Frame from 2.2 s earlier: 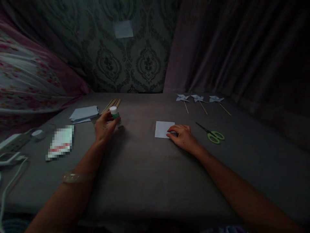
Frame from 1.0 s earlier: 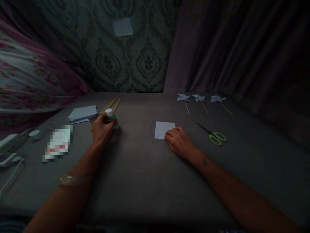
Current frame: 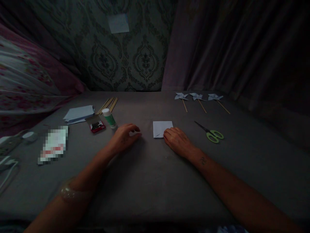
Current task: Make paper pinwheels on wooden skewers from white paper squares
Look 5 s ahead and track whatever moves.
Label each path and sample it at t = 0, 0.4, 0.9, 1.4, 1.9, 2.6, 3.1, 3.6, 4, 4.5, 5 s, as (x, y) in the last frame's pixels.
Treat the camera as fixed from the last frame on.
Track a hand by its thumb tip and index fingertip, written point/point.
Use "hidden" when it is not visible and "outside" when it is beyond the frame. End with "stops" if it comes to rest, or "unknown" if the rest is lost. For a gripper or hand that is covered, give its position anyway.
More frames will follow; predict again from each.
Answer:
left hand: (140, 134)/(139, 133) (158, 139)/(159, 138) (160, 138)/(160, 139) (160, 137)/(159, 138) (159, 137)/(160, 137) (159, 137)/(161, 136) (159, 136)/(163, 134) (160, 137)/(165, 133) (160, 136)/(163, 134) (160, 136)/(165, 132) (160, 136)/(165, 132)

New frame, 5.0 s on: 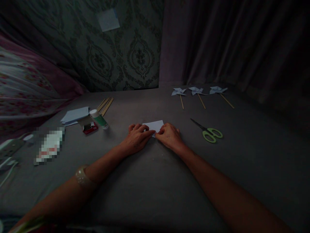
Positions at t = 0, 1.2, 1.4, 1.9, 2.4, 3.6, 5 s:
white paper square with diagonal cuts: (154, 128) (155, 128) (156, 130) (153, 130) (149, 130) (143, 125) (137, 128)
left hand: (151, 136)/(156, 131) (152, 135)/(156, 132) (153, 135)/(156, 134) (151, 138)/(154, 136) (145, 129)/(145, 125) (135, 123)/(141, 121) (138, 127)/(138, 123)
right hand: (156, 133)/(158, 136) (157, 133)/(159, 136) (161, 129)/(161, 132) (162, 130)/(157, 129) (154, 138)/(153, 138) (151, 140)/(140, 139) (142, 145)/(140, 145)

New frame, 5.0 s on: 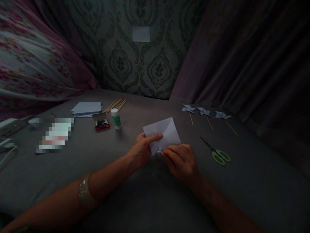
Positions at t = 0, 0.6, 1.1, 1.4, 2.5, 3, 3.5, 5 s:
green and white glue stick: (116, 118) (116, 118) (116, 118) (116, 118) (114, 117) (115, 121) (149, 124) (183, 133)
white paper square with diagonal cuts: (162, 136) (162, 138) (161, 138) (162, 138) (165, 141) stops
left hand: (164, 136)/(161, 131) (164, 137)/(163, 135) (161, 135)/(162, 136) (164, 142)/(164, 137) (118, 112)/(123, 119) (118, 120)/(111, 116) (154, 126)/(151, 120) (163, 150)/(166, 150)
right hand: (164, 154)/(163, 153) (164, 153)/(162, 153) (164, 152)/(163, 153) (164, 152)/(163, 153) (166, 149)/(164, 152) (161, 151)/(163, 154) (172, 138)/(171, 137) (182, 129)/(183, 132)

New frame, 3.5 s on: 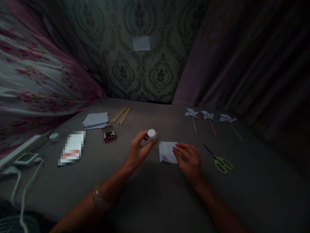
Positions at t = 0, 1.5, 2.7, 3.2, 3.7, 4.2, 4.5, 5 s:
green and white glue stick: (153, 137) (185, 143) (174, 143) stops
left hand: (157, 140)/(154, 134) (167, 160)/(170, 159) (166, 160)/(169, 161) stops
right hand: (175, 151)/(174, 149) (184, 141)/(186, 143) (170, 144)/(173, 144) stops

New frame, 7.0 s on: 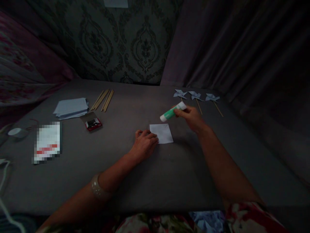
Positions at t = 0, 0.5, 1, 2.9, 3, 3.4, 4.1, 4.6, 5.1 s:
green and white glue stick: (172, 112) (163, 121) (142, 122) (105, 115) stops
left hand: (157, 142)/(159, 142) (157, 132)/(157, 127) (148, 126)/(145, 121) unknown
right hand: (174, 111)/(172, 110) (166, 123)/(164, 125) (157, 137)/(159, 131) (162, 143)/(160, 145) (161, 143)/(160, 145) (162, 144)/(161, 145) (164, 140)/(163, 142) stops

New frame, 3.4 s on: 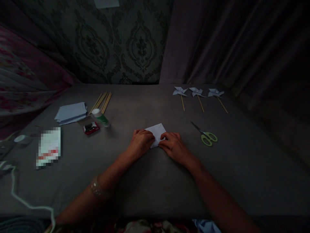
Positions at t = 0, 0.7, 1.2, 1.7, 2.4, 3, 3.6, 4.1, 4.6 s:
right hand: (160, 146)/(158, 147) (161, 141)/(160, 144) (161, 140)/(161, 143) (162, 140)/(162, 142) (161, 139)/(162, 141) (161, 139)/(162, 141) (161, 140)/(161, 141) (165, 136)/(165, 138) (170, 133)/(169, 135)

